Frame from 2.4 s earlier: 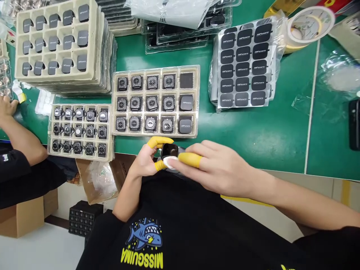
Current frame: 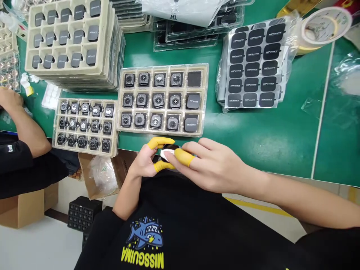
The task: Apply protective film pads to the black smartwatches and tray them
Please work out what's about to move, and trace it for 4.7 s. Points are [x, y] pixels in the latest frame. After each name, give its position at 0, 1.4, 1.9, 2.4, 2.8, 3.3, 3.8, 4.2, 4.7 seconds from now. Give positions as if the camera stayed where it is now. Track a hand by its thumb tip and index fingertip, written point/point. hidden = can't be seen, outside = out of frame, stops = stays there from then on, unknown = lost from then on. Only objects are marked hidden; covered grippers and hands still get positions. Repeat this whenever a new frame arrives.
black smartwatch: [169, 149] [163, 153] [167, 154] [161, 151] [162, 152] [164, 156] [170, 162] [171, 161] [168, 156]
small white wipe: [166, 154] [176, 155] [163, 162] [186, 143] [193, 149] [245, 124] [248, 125] stops
clear backing sheet of film pads: hidden [184, 168] [176, 177] [181, 163] [185, 162] [190, 155] [192, 155] [190, 157] [188, 162]
black protective film pad: hidden hidden hidden hidden [195, 159] [197, 152] [204, 153] [202, 152] [198, 159]
black protective film pad: hidden hidden hidden [176, 153] [178, 155] [179, 152] [186, 154] [186, 153] [184, 155]
left hand: [173, 169]/[170, 141] [166, 173]/[165, 142] [170, 171]/[171, 147] [165, 167]/[161, 140] [166, 170]/[162, 141] [169, 170]/[161, 146] [176, 176]/[173, 151] [176, 174]/[169, 149] [174, 171]/[165, 145]
right hand: [178, 159]/[170, 157] [192, 157]/[175, 156] [173, 168]/[172, 168] [196, 151]/[178, 149] [208, 154]/[182, 150] [246, 125]/[250, 127] [198, 154]/[198, 143] [203, 149]/[198, 147] [205, 152]/[202, 157]

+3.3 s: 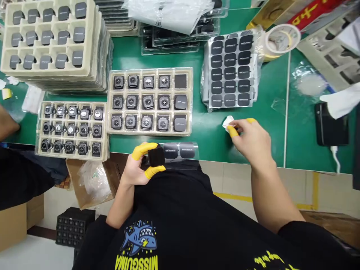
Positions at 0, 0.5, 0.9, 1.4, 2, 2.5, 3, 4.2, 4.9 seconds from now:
black smartwatch: [156, 157] [163, 162] [164, 161] [161, 157] [164, 151] [165, 153] [164, 153] [166, 153] [183, 91]
clear backing sheet of film pads: [181, 154] [183, 155] [182, 156] [180, 161] [183, 155] [182, 163] [181, 163] [177, 168] [172, 159]
black protective film pad: [187, 151] [194, 151] [192, 151] [189, 157] [176, 152] [166, 153] [164, 152] [166, 153] [183, 91]
left hand: [163, 171]/[154, 146] [169, 175]/[165, 151] [169, 174]/[162, 150] [167, 171]/[157, 145] [170, 167]/[163, 141] [170, 170]/[165, 141] [169, 169]/[164, 141] [169, 171]/[165, 142] [160, 153]/[152, 127]
right hand: [229, 124]/[233, 126] [189, 153]/[188, 143] [193, 148]/[188, 146] [195, 151]/[193, 155] [180, 152]/[186, 154] [166, 150]/[171, 152] [163, 150]/[169, 151] [160, 154]/[167, 150] [172, 91]/[180, 94]

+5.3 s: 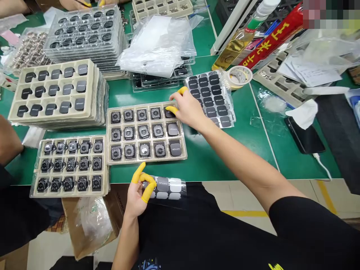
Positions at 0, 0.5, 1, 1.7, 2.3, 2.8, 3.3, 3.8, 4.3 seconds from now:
black smartwatch: [160, 149] [159, 150] [158, 171] [158, 182] [151, 177] [158, 178] [163, 175] [170, 178] [166, 182]
small white wipe: [221, 142] [221, 142] [221, 142] [221, 142] [221, 142] [221, 142] [218, 138] [174, 183] [171, 181]
clear backing sheet of film pads: [168, 188] [169, 191] [167, 193] [169, 197] [174, 186] [179, 188] [185, 186] [184, 196] [184, 202]
black protective film pad: [162, 184] [163, 186] hidden hidden [166, 181] [171, 183] [177, 180] hidden hidden
left hand: [154, 185]/[147, 165] [154, 186]/[152, 170] [159, 181]/[155, 164] [167, 188]/[158, 164] [156, 181]/[147, 165] [162, 183]/[153, 166] [170, 183]/[160, 164] [178, 192]/[171, 167] [173, 199]/[168, 170]
right hand: [168, 109]/[169, 104] [160, 154]/[162, 151] [153, 172]/[152, 168] [157, 174]/[156, 174] [236, 112]/[236, 115] [280, 86]/[292, 83] [220, 141]/[216, 139] [187, 190]/[172, 191] [182, 188]/[167, 186]

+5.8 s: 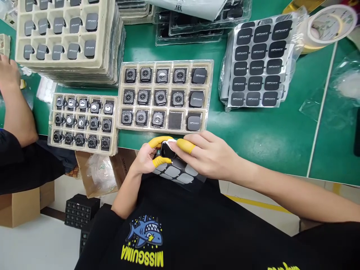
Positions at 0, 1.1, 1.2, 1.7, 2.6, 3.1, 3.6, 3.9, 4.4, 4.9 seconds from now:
black smartwatch: [168, 150] [162, 151] [163, 151] [164, 154] [158, 150] [165, 152] [167, 153] [167, 155] [168, 157] [168, 158]
small white wipe: [170, 143] [185, 139] [183, 146] [174, 159] [233, 117] [254, 122] [257, 124] stops
clear backing sheet of film pads: [181, 173] [184, 170] [185, 170] [178, 174] [183, 163] [191, 159] [184, 159] [187, 156] [183, 158] [183, 162]
black protective film pad: hidden [177, 160] [178, 161] [177, 159] [173, 155] [182, 152] [181, 151] [182, 153] [181, 152] [180, 155]
left hand: [170, 166]/[171, 140] [166, 167]/[165, 140] [166, 168]/[165, 140] [168, 172]/[169, 142] [162, 167]/[159, 139] [170, 168]/[166, 139] [173, 168]/[168, 141] [172, 168]/[166, 143] [173, 173]/[168, 146] [174, 172]/[169, 146]
right hand: [182, 151]/[168, 148] [197, 145]/[177, 140] [198, 149]/[179, 146] [186, 165]/[169, 164] [238, 126]/[229, 120] [243, 131]/[243, 123] [181, 153]/[179, 146] [176, 158]/[177, 147] [185, 151]/[179, 149] [186, 150]/[185, 153]

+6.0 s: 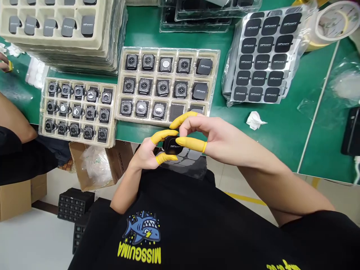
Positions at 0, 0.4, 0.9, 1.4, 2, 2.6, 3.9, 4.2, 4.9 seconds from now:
black smartwatch: [172, 146] [172, 145] [171, 145] [171, 145] [170, 144] [170, 146] [176, 109] stops
black smartwatch: [181, 90] [181, 90] [181, 90] [181, 90] [181, 90] [181, 90] [179, 86] [179, 85] [168, 133]
clear backing sheet of film pads: [188, 163] [189, 163] [190, 163] [189, 163] [189, 162] [184, 167] [173, 153] [174, 153] [173, 162]
black protective film pad: [174, 146] [174, 145] [173, 145] [172, 144] [170, 144] [170, 146] [176, 109] stops
left hand: [176, 163]/[175, 133] [175, 162]/[174, 133] [173, 161]/[173, 133] [173, 160]/[173, 132] [174, 160]/[172, 131] [173, 161]/[173, 135] [160, 147]/[157, 125] [161, 146]/[159, 126] [165, 145]/[165, 145]
right hand: [176, 140]/[183, 143] [175, 140]/[180, 141] [175, 141]/[180, 141] [174, 140]/[180, 141] [176, 139]/[178, 130] [168, 140]/[176, 145] [177, 88]/[178, 80] [174, 92]/[177, 85] [164, 140]/[163, 130]

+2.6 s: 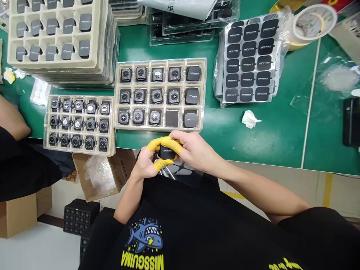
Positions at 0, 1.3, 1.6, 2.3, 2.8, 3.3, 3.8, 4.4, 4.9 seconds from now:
black smartwatch: [168, 151] [171, 116] stops
black smartwatch: [174, 96] [173, 93] [173, 93] [166, 138] [169, 146] [172, 151] [165, 151] [167, 149] [171, 146]
clear backing sheet of film pads: [183, 171] [172, 158] [172, 158] [173, 167] [178, 167] [179, 169] [183, 164] [182, 163] [185, 163]
black protective film pad: [168, 151] [171, 116] stops
left hand: [172, 166]/[170, 141] [159, 153]/[154, 132] [160, 152]/[156, 133] [164, 150]/[164, 150] [172, 158]/[165, 134] [176, 168]/[171, 143] [170, 165]/[160, 143] [167, 159]/[156, 140] [171, 159]/[159, 139]
right hand: [165, 146]/[174, 150] [171, 95]/[171, 88] [168, 99]/[171, 93] [162, 146]/[161, 137] [171, 143]/[166, 142] [178, 148]/[176, 149] [247, 110]/[252, 111] [355, 54]/outside [288, 93]/[287, 93]

